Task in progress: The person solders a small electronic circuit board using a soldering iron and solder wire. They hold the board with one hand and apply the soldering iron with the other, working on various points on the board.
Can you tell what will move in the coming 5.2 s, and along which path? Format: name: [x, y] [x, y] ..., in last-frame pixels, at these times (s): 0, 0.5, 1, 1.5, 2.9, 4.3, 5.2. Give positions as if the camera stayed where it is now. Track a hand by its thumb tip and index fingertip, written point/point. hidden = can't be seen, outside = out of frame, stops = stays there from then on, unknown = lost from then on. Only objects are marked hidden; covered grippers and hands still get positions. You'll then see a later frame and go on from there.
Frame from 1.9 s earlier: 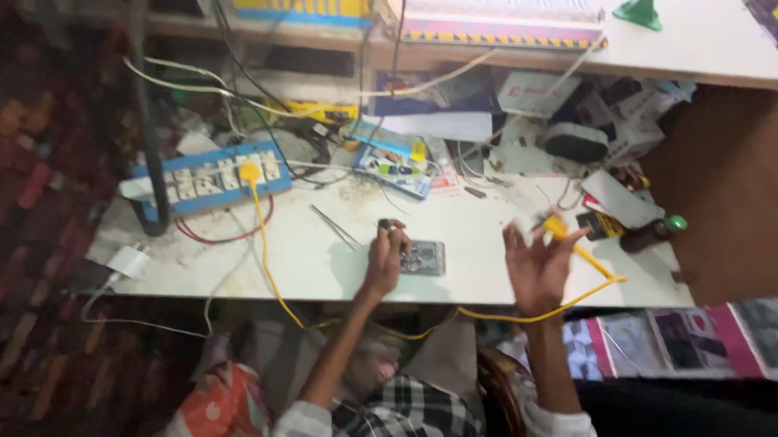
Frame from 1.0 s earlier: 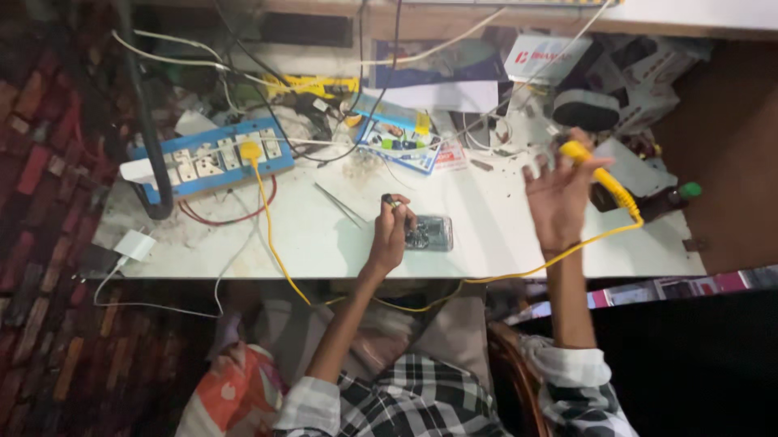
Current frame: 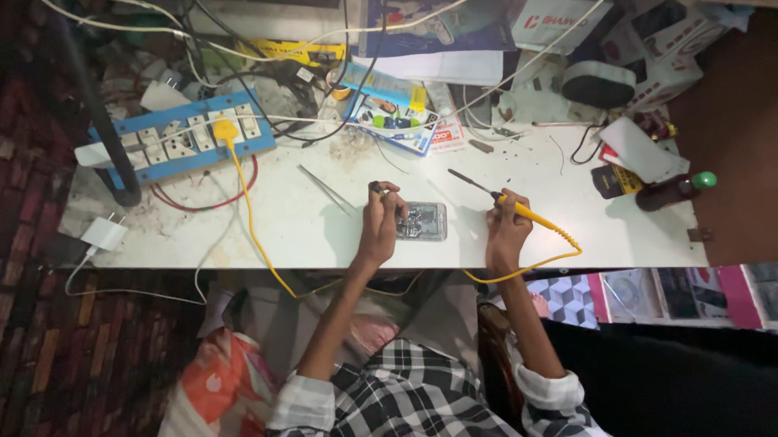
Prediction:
yellow soldering iron: [508, 203] [509, 210] [506, 224] [491, 224] [483, 218] [481, 224] [479, 223]
small black-capped screwdriver: [381, 189] [383, 189] [381, 200] [379, 204] stops
left hand: [392, 194]/[396, 192] [394, 192]/[397, 190] [391, 204]/[398, 202] [389, 207]/[396, 205] stops
right hand: [512, 199]/[504, 193] [509, 198]/[501, 206] [508, 209]/[503, 221] [490, 212]/[485, 224] [478, 207]/[478, 219] [479, 211]/[471, 220] [477, 210]/[471, 221]

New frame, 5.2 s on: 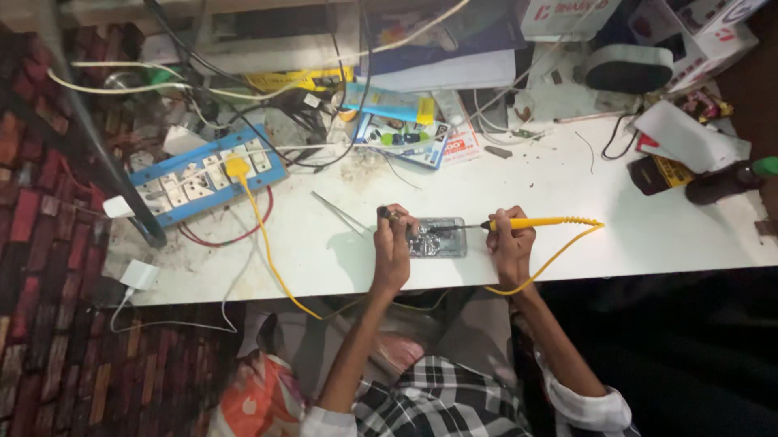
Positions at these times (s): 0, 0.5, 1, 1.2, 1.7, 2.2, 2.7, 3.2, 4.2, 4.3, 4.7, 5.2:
yellow soldering iron: [503, 225] [506, 223] [509, 224] [517, 221] [512, 224] [515, 221] [524, 221] [519, 223] [513, 220] [514, 221] [512, 212] [486, 176]
small black-capped screwdriver: [389, 215] [385, 212] [383, 209] [387, 203] [390, 204] [387, 203] [387, 199] [395, 201] [389, 203] stops
left hand: [400, 211]/[408, 216] [399, 212]/[404, 211] [398, 211]/[403, 210] [400, 207]/[404, 205] [402, 209]/[410, 208] [401, 198]/[409, 194] stops
right hand: [500, 211]/[495, 222] [506, 210]/[498, 221] [510, 209]/[500, 221] [516, 207]/[507, 218] [512, 211]/[505, 222] [513, 205]/[509, 219] [520, 209]/[512, 220] [515, 208]/[510, 221] [512, 206]/[502, 218] [514, 206]/[503, 218] [509, 197]/[499, 210] [469, 175]/[476, 191]

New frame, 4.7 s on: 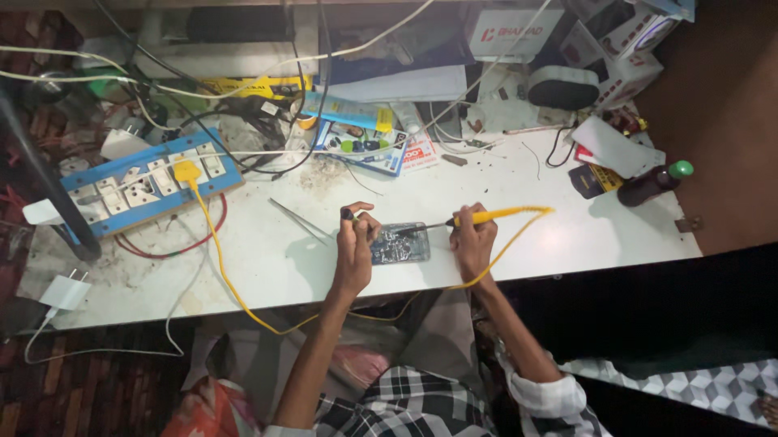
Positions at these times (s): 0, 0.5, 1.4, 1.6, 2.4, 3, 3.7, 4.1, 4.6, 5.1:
yellow soldering iron: [467, 220] [442, 185] [451, 195] [460, 201] [475, 229] [478, 227] [473, 228] stops
small black-capped screwdriver: [351, 216] [349, 219] [346, 212] [344, 213] [351, 200] [337, 211] [320, 223] [345, 203] [340, 213] [348, 209]
left hand: [362, 216]/[371, 207] [357, 215]/[367, 208] [357, 213]/[364, 205] [356, 215]/[364, 206] [367, 203]/[373, 199] [387, 256]/[371, 222] [330, 214]/[325, 203] [358, 198]/[360, 186] [351, 209]/[359, 194] [360, 208]/[367, 199]
right hand: [464, 205]/[456, 219] [425, 184]/[432, 200] [436, 191]/[445, 203] [455, 188]/[457, 205] [475, 217]/[466, 232] stops

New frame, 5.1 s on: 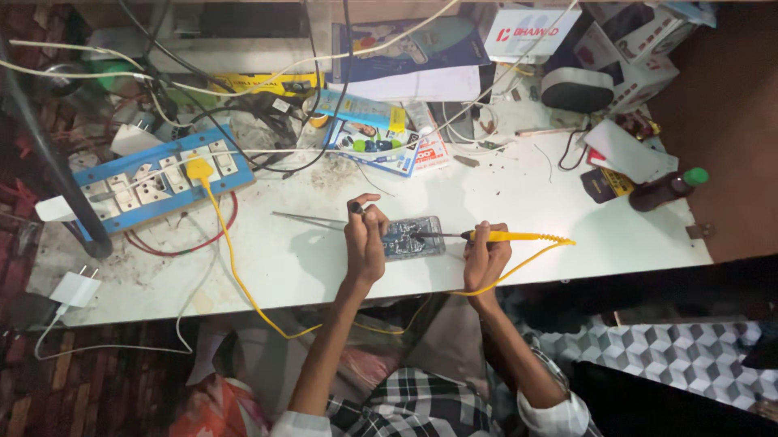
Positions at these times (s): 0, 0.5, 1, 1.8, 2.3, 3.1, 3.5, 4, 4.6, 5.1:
yellow soldering iron: [484, 235] [484, 233] [484, 228] [470, 182] [460, 170] [466, 186] [466, 176] [465, 175] [469, 185] [478, 192]
right hand: [486, 222]/[477, 236] [485, 220]/[477, 234] [484, 215]/[477, 225] [458, 172]/[463, 188] [439, 181]/[446, 182] [451, 183]/[455, 186] [453, 173]/[457, 183] [455, 172]/[457, 182] [462, 178]/[463, 190] [468, 184]/[469, 201]

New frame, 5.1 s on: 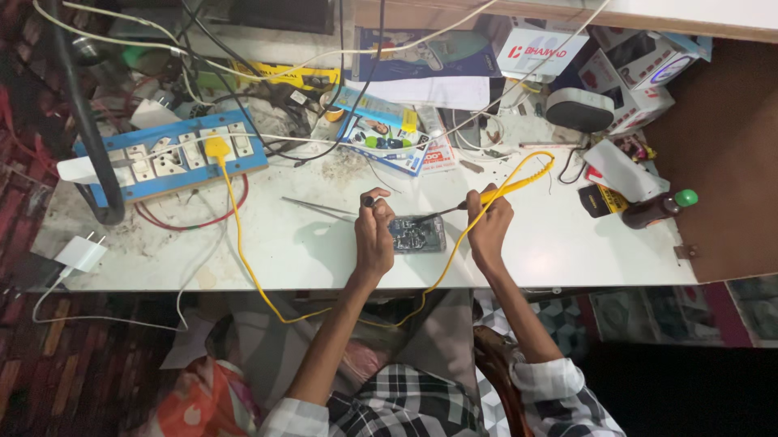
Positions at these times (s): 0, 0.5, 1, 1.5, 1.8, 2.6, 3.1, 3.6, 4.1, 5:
yellow soldering iron: [481, 200] [493, 219] [602, 250] [689, 237] [680, 229] [526, 213] [511, 224] [496, 228] [498, 227] [488, 234]
small black-capped screwdriver: [372, 203] [367, 202] [370, 205] [364, 216] [504, 294] [544, 370] [345, 225] [396, 201] [383, 197] [351, 202]
left hand: [379, 203]/[387, 196] [377, 202]/[385, 193] [381, 210]/[389, 202] [376, 217]/[387, 209] [506, 308]/[521, 293] [550, 388]/[535, 348] [361, 231]/[374, 221] [407, 201]/[413, 198] [395, 197]/[397, 194] [362, 204]/[373, 202]
right hand: [473, 192]/[472, 209] [498, 206]/[493, 226] [593, 232]/[606, 227] [657, 222]/[695, 217] [632, 227]/[701, 207] [529, 208]/[521, 199] [534, 216]/[504, 219] [511, 220]/[487, 220] [512, 221]/[489, 220] [491, 220]/[481, 229]

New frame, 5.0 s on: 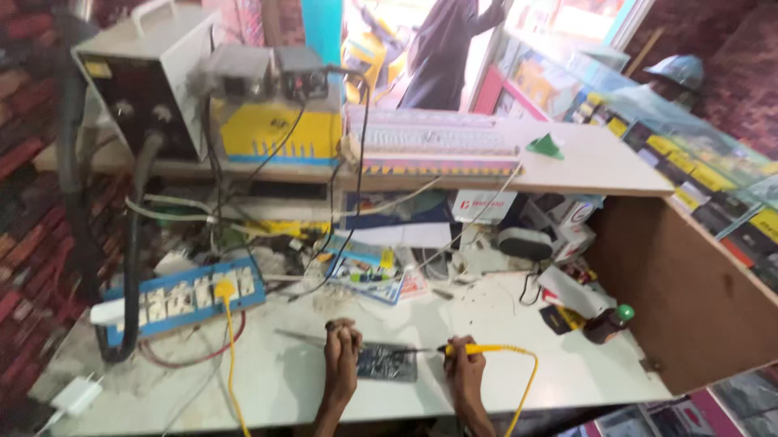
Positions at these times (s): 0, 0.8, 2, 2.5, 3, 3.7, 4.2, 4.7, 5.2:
yellow soldering iron: [458, 350] [452, 346] [446, 349] [445, 346] [451, 345] [442, 345] stops
right hand: [459, 336]/[452, 346] [450, 340]/[446, 349] [446, 337]/[443, 347] [442, 337]/[439, 347] [452, 334]/[448, 344] [439, 333]/[435, 344] stops

